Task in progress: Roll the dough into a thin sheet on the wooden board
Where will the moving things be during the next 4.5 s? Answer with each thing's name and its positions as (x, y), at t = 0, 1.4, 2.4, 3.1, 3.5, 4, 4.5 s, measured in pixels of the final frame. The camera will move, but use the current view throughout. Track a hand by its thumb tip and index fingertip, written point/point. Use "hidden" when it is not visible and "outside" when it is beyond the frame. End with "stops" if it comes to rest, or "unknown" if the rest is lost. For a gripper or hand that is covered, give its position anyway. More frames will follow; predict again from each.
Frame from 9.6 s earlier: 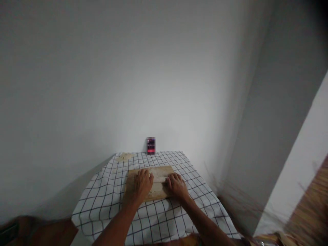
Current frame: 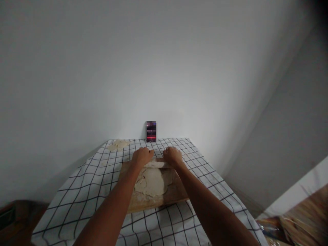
wooden rolling pin: (157, 165) (156, 180) (160, 171) (160, 162) (160, 163) (159, 172) (157, 174)
left hand: (151, 151)/(148, 156) (148, 177)/(151, 174) unknown
right hand: (166, 151)/(167, 153) (166, 178)/(165, 179) (170, 161)/(170, 165) (168, 150)/(171, 151) (169, 153)/(170, 155) (171, 164)/(168, 167) (171, 170)/(168, 172)

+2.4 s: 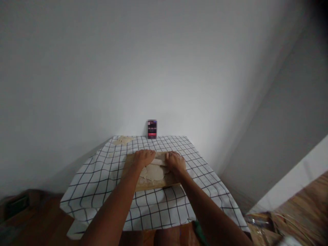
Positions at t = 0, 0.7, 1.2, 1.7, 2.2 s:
wooden rolling pin: (159, 163) (160, 156) (159, 157) (158, 163) (156, 165)
right hand: (168, 154)/(168, 158) (167, 145)/(169, 147) (167, 148)/(168, 150) (168, 157)/(166, 159) (168, 161)/(166, 164)

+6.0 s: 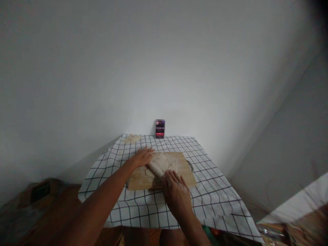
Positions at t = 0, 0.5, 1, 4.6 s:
wooden rolling pin: (157, 171) (153, 173) (187, 151) (182, 150)
sheet of dough: (161, 166) (161, 166) hidden (161, 152)
left hand: (151, 155)/(155, 151) (143, 159)/(145, 154) unknown
right hand: (167, 180)/(164, 173) (168, 187)/(164, 178) (185, 155)/(184, 161) (182, 154)/(181, 160)

